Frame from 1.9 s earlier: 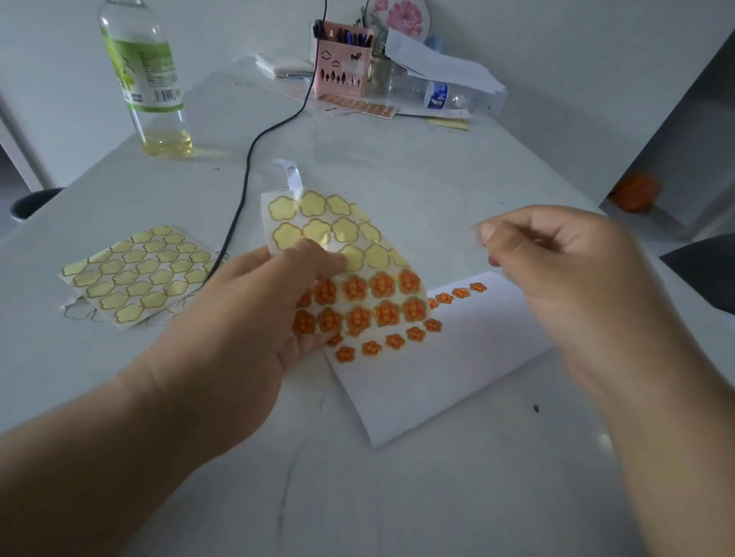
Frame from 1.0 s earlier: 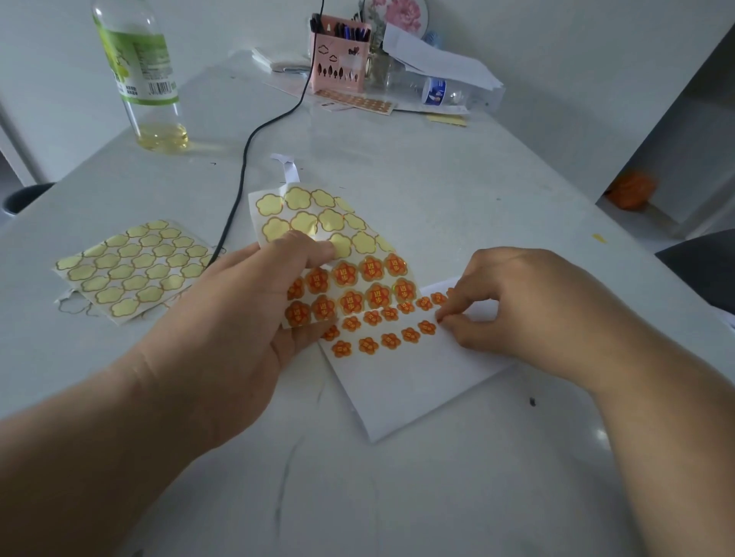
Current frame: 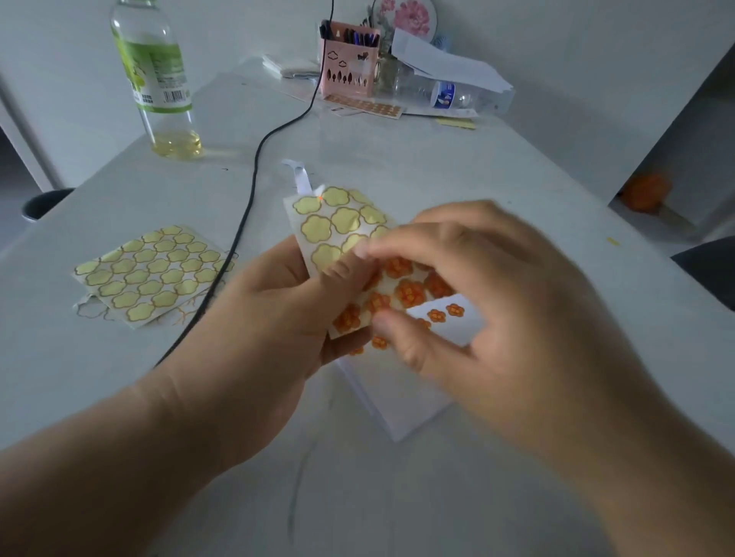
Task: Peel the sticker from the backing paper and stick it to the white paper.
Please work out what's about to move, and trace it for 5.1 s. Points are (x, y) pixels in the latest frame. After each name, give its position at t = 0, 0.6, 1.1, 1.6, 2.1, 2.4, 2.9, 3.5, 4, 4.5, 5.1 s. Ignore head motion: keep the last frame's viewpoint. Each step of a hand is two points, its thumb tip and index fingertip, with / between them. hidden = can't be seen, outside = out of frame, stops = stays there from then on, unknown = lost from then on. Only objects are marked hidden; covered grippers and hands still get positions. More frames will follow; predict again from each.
flower sticker backing sheet: (358, 253) (404, 229) (379, 255) (392, 265) (369, 264) (391, 278) (420, 290) (399, 278) (396, 281) (405, 267) (404, 238)
orange flower sticker: hidden (400, 232) (413, 257) (427, 282) (422, 285) (418, 287) (428, 266) (474, 287) (465, 310) hidden hidden
left hand: (373, 248)/(385, 245) (386, 272)/(401, 258) (409, 301)/(422, 271) (409, 311)/(421, 279) (413, 309)/(424, 292) (406, 314)/(417, 292) (383, 298)/(402, 298) (363, 282)/(399, 295) (360, 279)/(386, 289) (346, 287)/(368, 292) (387, 275)/(404, 268)
right hand: (391, 303)/(384, 234) (419, 264)/(417, 228) (419, 284)/(416, 281) (441, 275)/(425, 291) (422, 285)/(412, 291) (430, 285)/(415, 299) (436, 263)/(428, 285) (482, 288)/(486, 292) (471, 313)/(465, 310) (463, 313)/(475, 334) (409, 275)/(423, 222)

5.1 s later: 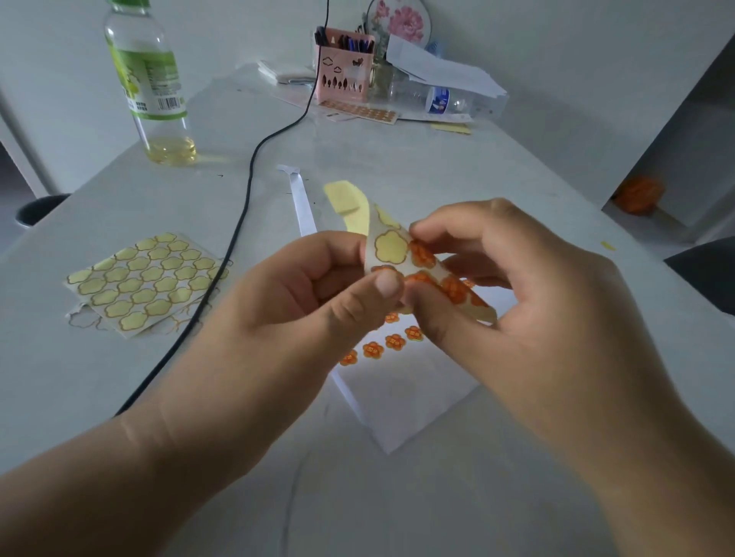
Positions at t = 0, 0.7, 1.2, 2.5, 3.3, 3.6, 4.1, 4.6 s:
flower sticker backing sheet: (396, 247) (366, 263) (384, 276) (388, 289) (376, 237) (360, 231) (348, 248) (359, 259)
orange flower sticker: (421, 254) (424, 274) (425, 288) (470, 315) (466, 309) stops
orange flower sticker: hidden hidden hidden hidden (406, 247) (406, 247) (403, 277) (400, 280)
left hand: (380, 284)/(397, 276) (382, 299)/(375, 312) (400, 309)/(392, 320) (380, 286)/(383, 305) (352, 259)/(376, 256) (379, 286)/(406, 269) (375, 293)/(377, 289) (398, 290)/(386, 300)
right hand: (401, 284)/(415, 231) (418, 281)/(402, 268) (439, 284)/(416, 301) (472, 318)/(469, 317) (478, 224)/(464, 175) (398, 286)/(398, 230) (421, 279)/(396, 264) (427, 289)/(389, 286)

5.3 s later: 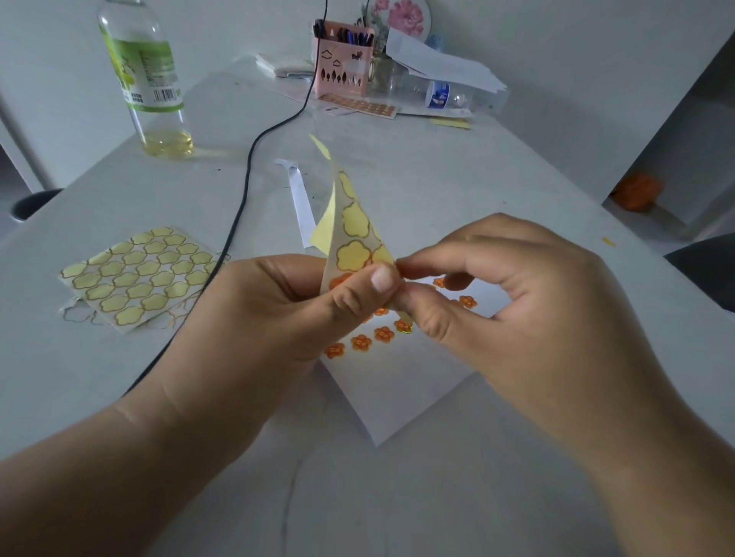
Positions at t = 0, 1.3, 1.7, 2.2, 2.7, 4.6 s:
flower sticker backing sheet: (350, 235) (358, 262) (356, 265) (354, 265) (358, 263) (352, 263)
orange flower sticker: (396, 278) (480, 274) (475, 301) (474, 307) (472, 312) (480, 298)
left hand: (393, 272)/(386, 308) (372, 265)/(369, 290) (370, 262)/(369, 289) (368, 264)/(370, 282) (376, 262)/(377, 281) (404, 307)/(395, 299)
right hand: (392, 292)/(390, 272) (487, 276)/(483, 277) (478, 299)/(479, 301) (476, 305)/(476, 305) (470, 305)/(476, 319) (479, 232)/(455, 228)

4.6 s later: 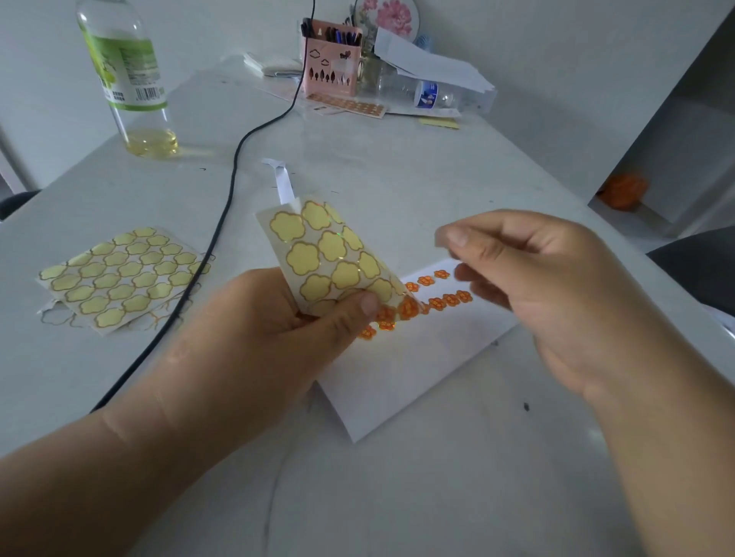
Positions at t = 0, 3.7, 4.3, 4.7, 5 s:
flower sticker backing sheet: (333, 262) (297, 234) (297, 232) (293, 225) (289, 219)
orange flower sticker: hidden (443, 236) (419, 295) (417, 303) (418, 301)
left hand: (384, 305)/(377, 298) (330, 264)/(325, 280) (325, 260)/(320, 286) unknown
right hand: (459, 231)/(436, 226) (454, 236)/(443, 243) (419, 292)/(422, 294) (414, 294)/(416, 303) (413, 293)/(431, 309)

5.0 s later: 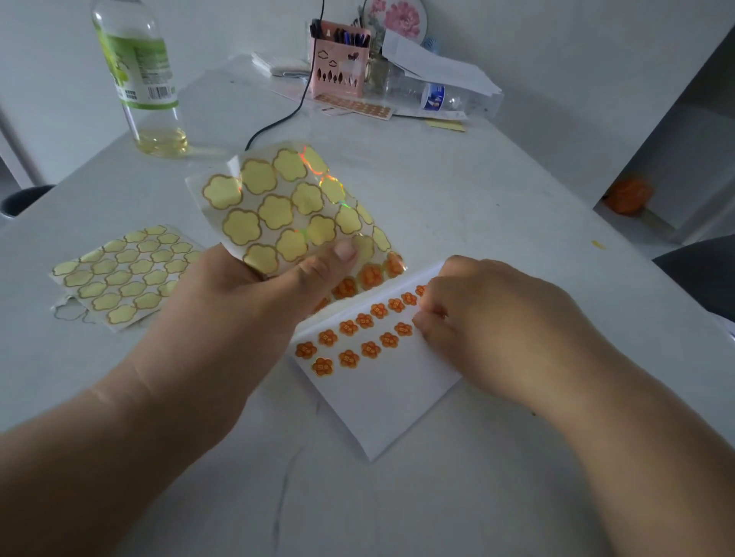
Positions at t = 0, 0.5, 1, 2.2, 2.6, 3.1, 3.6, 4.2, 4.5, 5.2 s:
flower sticker backing sheet: (301, 221) (320, 229) (403, 221) (397, 271) (379, 263) (380, 258) (384, 268) (384, 270) (386, 269) (389, 265)
orange flower sticker: hidden hidden (367, 248) (395, 271) (402, 256) (336, 365) (329, 393) (330, 410) (335, 393) (335, 384)
left hand: (338, 256)/(334, 269) (360, 262)/(358, 254) (357, 255)/(327, 147) (395, 276)/(395, 244) (322, 225)/(337, 217) (319, 238)/(329, 246) (321, 238)/(331, 245) (320, 238)/(330, 245) (317, 238)/(331, 241) (310, 232)/(327, 211)
right hand: (421, 295)/(438, 312) (419, 248)/(422, 170) (459, 231)/(442, 208) (421, 263)/(408, 256) (415, 265)/(407, 267) (332, 360)/(325, 346) (329, 385)/(327, 376) (326, 393)/(330, 397) (336, 388)/(341, 381) (344, 367)/(349, 339)

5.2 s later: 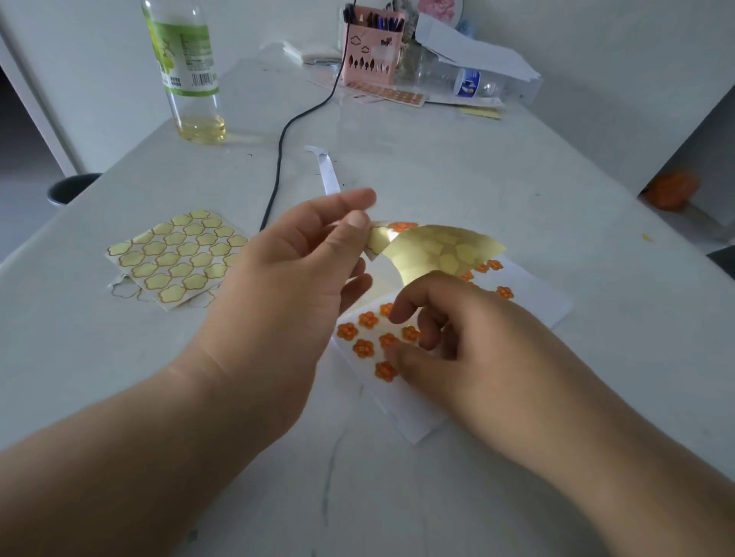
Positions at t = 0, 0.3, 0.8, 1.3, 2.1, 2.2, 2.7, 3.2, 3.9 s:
flower sticker backing sheet: (436, 250) (398, 229) (427, 267) (421, 272) (424, 302) (422, 307) (405, 252) (400, 253) (396, 191)
orange flower sticker: (402, 227) (402, 227) (402, 227) (450, 253) (445, 256) (441, 261) (442, 267) (406, 365) (395, 348)
left hand: (356, 215)/(376, 194) (378, 212)/(389, 152) (399, 219)/(424, 162) (409, 244)/(415, 226) (443, 239)/(433, 256) (441, 236)/(428, 263) (359, 192)/(367, 215) (343, 207)/(356, 224) (379, 212)/(380, 202)
right hand: (390, 351)/(395, 324) (478, 245)/(476, 215) (441, 264)/(448, 212) (459, 259)/(444, 239) (475, 242)/(460, 244) (467, 241)/(456, 246) (449, 270)/(437, 274) (395, 347)/(389, 339) (541, 223)/(541, 179)

